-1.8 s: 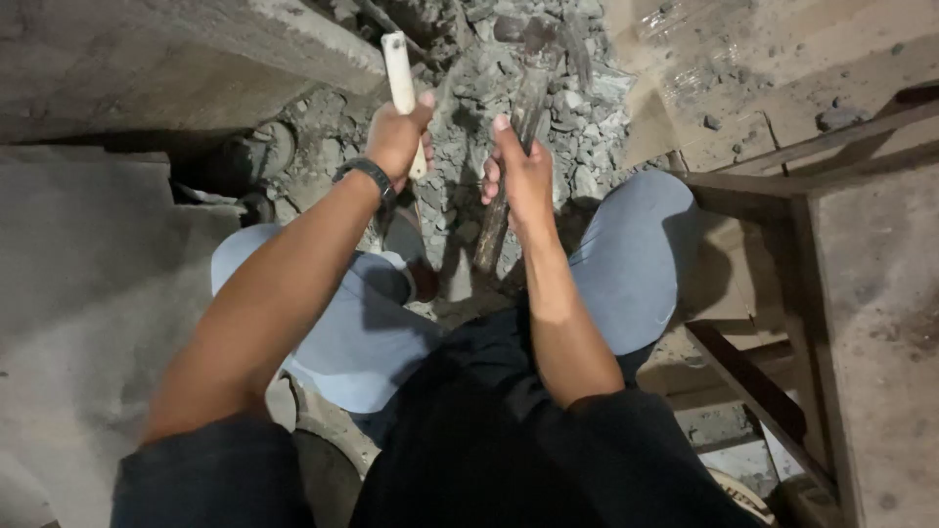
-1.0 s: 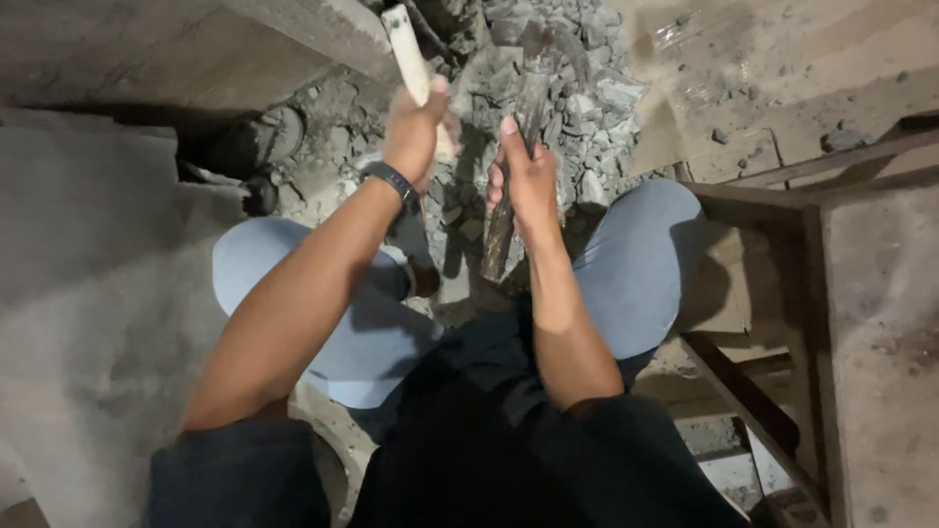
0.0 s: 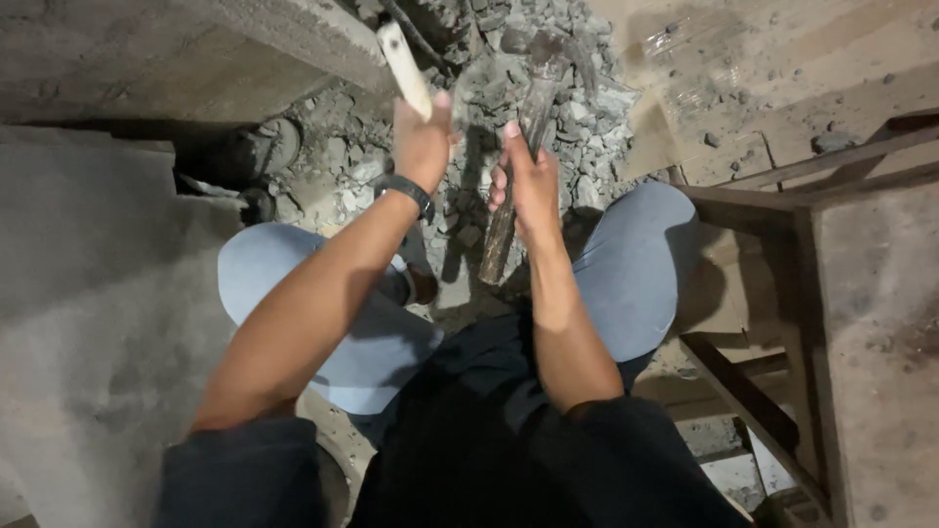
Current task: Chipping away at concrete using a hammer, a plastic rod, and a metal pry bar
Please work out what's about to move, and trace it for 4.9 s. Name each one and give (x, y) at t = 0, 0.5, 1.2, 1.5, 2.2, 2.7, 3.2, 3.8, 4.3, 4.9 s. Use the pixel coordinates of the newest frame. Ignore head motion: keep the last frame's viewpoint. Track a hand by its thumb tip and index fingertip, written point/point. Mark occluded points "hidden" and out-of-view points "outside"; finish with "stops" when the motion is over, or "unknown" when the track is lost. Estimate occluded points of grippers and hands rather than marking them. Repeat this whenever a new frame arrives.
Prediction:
white plastic rod with metal spike: (417, 92) (431, 111) (424, 127) (410, 112) (411, 114) (426, 144) (416, 117) (408, 178) (423, 125) (430, 148)
claw hammer with wooden handle: (524, 153) (523, 158) (489, 177) (501, 171) (504, 174) (501, 171) (509, 165) (502, 160) stops
left hand: (440, 92)/(399, 97) (443, 113)/(428, 102) (424, 128)/(417, 135) (424, 124)/(402, 127) (418, 124)/(406, 116) (432, 150)/(422, 137) (424, 124)/(411, 108) (412, 189)/(413, 185) (421, 126)/(412, 117) (433, 159)/(431, 153)
right hand: (513, 124)/(507, 166) (517, 130)/(512, 167) (472, 148)/(477, 182) (487, 139)/(486, 174) (493, 138)/(489, 175) (490, 138)/(486, 171) (501, 133)/(495, 165) (487, 132)/(487, 161) (478, 146)/(483, 170) (474, 142)/(477, 173)

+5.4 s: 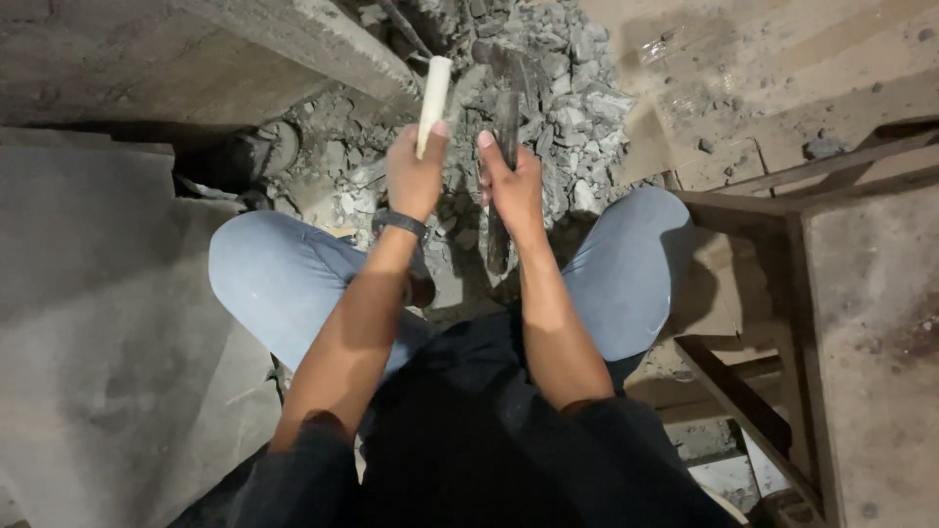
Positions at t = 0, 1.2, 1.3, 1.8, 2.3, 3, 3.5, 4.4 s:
white plastic rod with metal spike: (430, 120) (414, 123) (417, 103) (418, 108) (423, 109) (420, 109) (413, 110) (426, 112)
claw hammer with wooden handle: (505, 153) (466, 154) (450, 160) (493, 155) (481, 175) (508, 171) (463, 175) (505, 172)
left hand: (434, 123)/(443, 140) (426, 113)/(422, 132) (420, 112)/(422, 141) (423, 110)/(421, 138) (432, 117)/(418, 134) (425, 112)/(416, 129) (415, 115)/(399, 127) (427, 125)/(419, 138)
right hand: (485, 138)/(486, 173) (480, 128)/(448, 175) (462, 140)/(439, 186) (522, 134)/(474, 163) (508, 140)/(468, 175) (556, 158)/(496, 169) (492, 140)/(454, 178) (546, 150)/(499, 168)

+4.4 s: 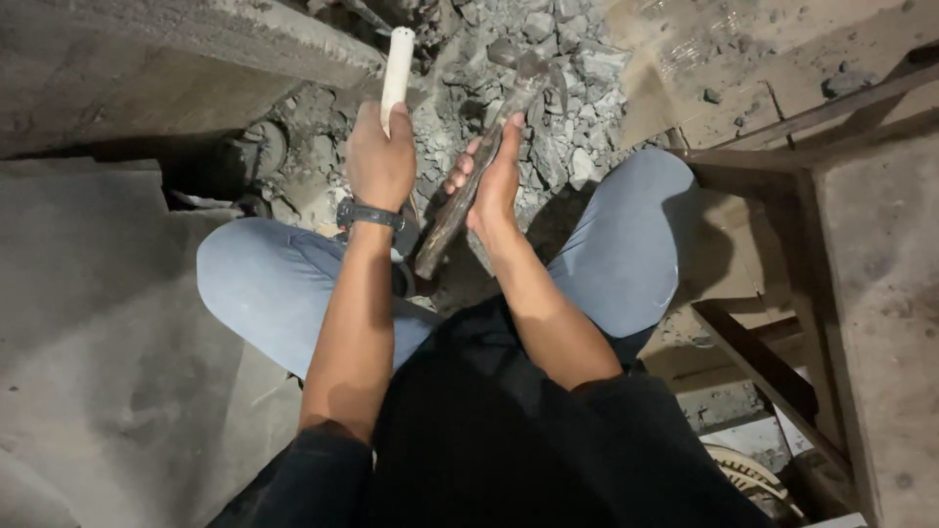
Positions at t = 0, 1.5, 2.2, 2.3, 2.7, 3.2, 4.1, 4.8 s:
white plastic rod with metal spike: (393, 97) (433, 131) (374, 102) (391, 106) (399, 86) (462, 95) (451, 154) (440, 131)
claw hammer with wooden handle: (484, 153) (509, 138) (504, 140) (502, 142) (503, 143) (499, 147) (504, 164) (507, 166)
left hand: (396, 111)/(390, 125) (430, 145)/(422, 126) (380, 115)/(368, 107) (383, 120)/(385, 121) (399, 93)/(396, 97) (474, 126)/(456, 101) (459, 168)/(448, 159) (453, 138)/(451, 141)
right hand: (525, 123)/(477, 149) (568, 111)/(505, 130) (555, 98)/(501, 126) (550, 98)/(498, 130) (547, 100)/(506, 130) (540, 103)/(504, 134) (534, 110)/(513, 138) (527, 115)/(512, 142)

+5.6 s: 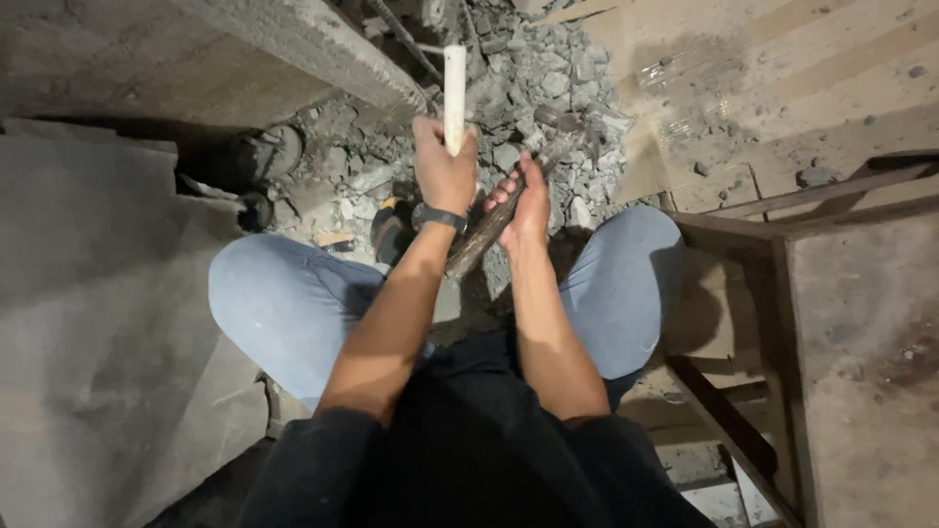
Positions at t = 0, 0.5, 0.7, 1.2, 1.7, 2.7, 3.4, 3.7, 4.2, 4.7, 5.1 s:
white plastic rod with metal spike: (453, 117) (439, 108) (447, 104) (435, 85) (512, 136) (453, 123) (452, 140) (428, 129) (416, 122) stops
claw hammer with wooden handle: (518, 188) (517, 187) (521, 183) (520, 139) (555, 141) (496, 157) (536, 148) (516, 153) (469, 182) (458, 177) (463, 175)
left hand: (472, 128)/(449, 127) (456, 126)/(434, 127) (472, 116)/(451, 120) (442, 97)/(446, 111) (508, 151)/(504, 154) (446, 128)/(442, 123) (454, 155)/(449, 142) (426, 142)/(429, 135) (406, 131)/(415, 147) (412, 131)/(409, 142) (410, 131)/(407, 139)
right hand: (530, 155)/(522, 176) (527, 155)/(521, 175) (519, 152)/(521, 172) (518, 120)/(493, 158) (561, 103)/(544, 125) (512, 111)/(482, 137) (539, 114)/(528, 119) (506, 126)/(508, 121) (469, 168)/(454, 197) (441, 159)/(441, 191) (443, 172)/(443, 186)

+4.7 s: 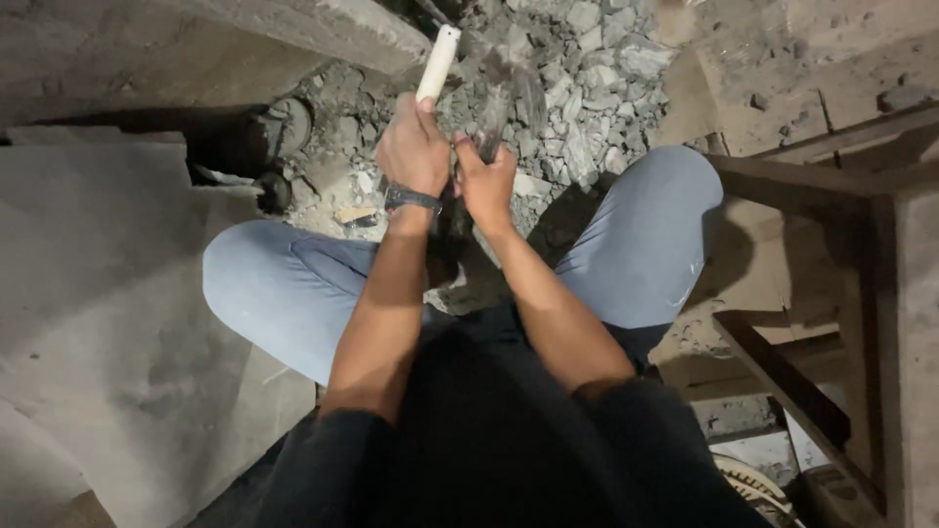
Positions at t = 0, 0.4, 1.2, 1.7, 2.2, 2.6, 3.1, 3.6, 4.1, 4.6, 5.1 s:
white plastic rod with metal spike: (428, 88) (427, 91) (453, 95) (460, 72) (479, 111) (451, 89) (529, 128) (466, 115) (517, 131) (443, 87) (419, 86)
claw hammer with wooden handle: (483, 154) (488, 149) (542, 133) (566, 146) (564, 151) (549, 160) (562, 155) (555, 160) (555, 156) (541, 149) (535, 151)
left hand: (426, 105)/(424, 116) (424, 105)/(422, 114) (458, 118)/(453, 121) (477, 86)/(460, 97) (482, 126)/(487, 129) (440, 97)/(471, 102) (522, 140)/(531, 156) (466, 130)/(463, 119) (487, 129)/(512, 145) (446, 110)/(433, 101) (425, 107)/(427, 106)
right hand: (462, 135)/(465, 172) (465, 148)/(466, 164) (524, 123)/(524, 132) (549, 137)/(542, 137) (545, 136)/(548, 152) (534, 137)/(539, 152) (556, 129)/(556, 144) (549, 135)/(552, 151) (546, 133)/(550, 145) (522, 128)/(526, 137) (543, 133)/(516, 165)

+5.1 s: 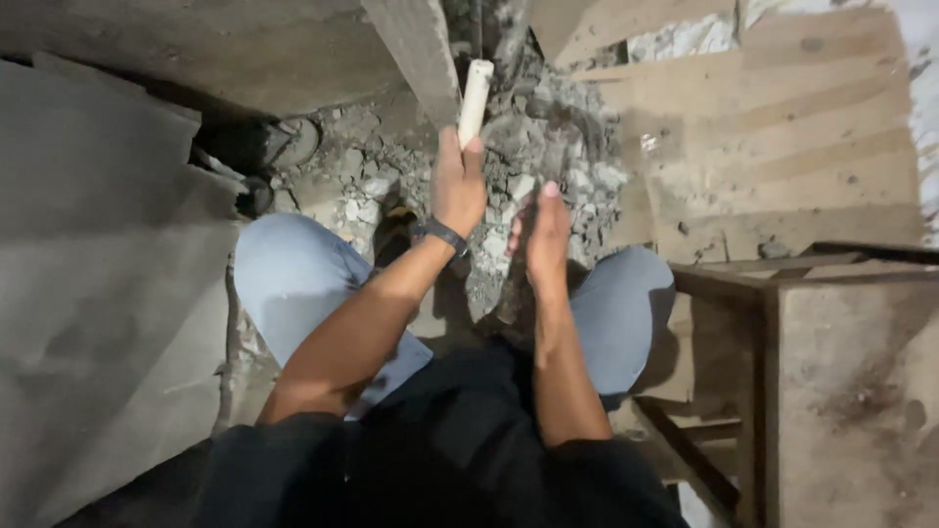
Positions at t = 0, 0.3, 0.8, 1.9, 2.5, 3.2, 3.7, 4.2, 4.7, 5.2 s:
white plastic rod with metal spike: (469, 125) (465, 119) (469, 118) (470, 126) (463, 121) (480, 139) (464, 122) (467, 118) (512, 149) (501, 117)
claw hammer with wooden handle: (546, 198) (585, 208) (598, 189) (561, 180) (556, 175) (563, 167) (564, 172) (566, 169) (598, 148) (624, 148)
left hand: (472, 140)/(468, 142) (470, 134)/(466, 140) (476, 132)/(462, 126) (482, 137)/(456, 132) (470, 135)/(470, 138) (488, 154)/(470, 140) (479, 133)/(454, 121) (471, 132)/(475, 145) (506, 175)/(497, 158) (505, 135)/(499, 130)
right hand: (557, 184)/(526, 206) (580, 224)/(548, 211) (575, 190)/(555, 182) (580, 172)/(542, 212) (567, 166)/(538, 202) (576, 145)/(546, 194) (567, 190)/(531, 211) (560, 174)/(539, 190) (575, 155)/(580, 146) (634, 145)/(600, 148)

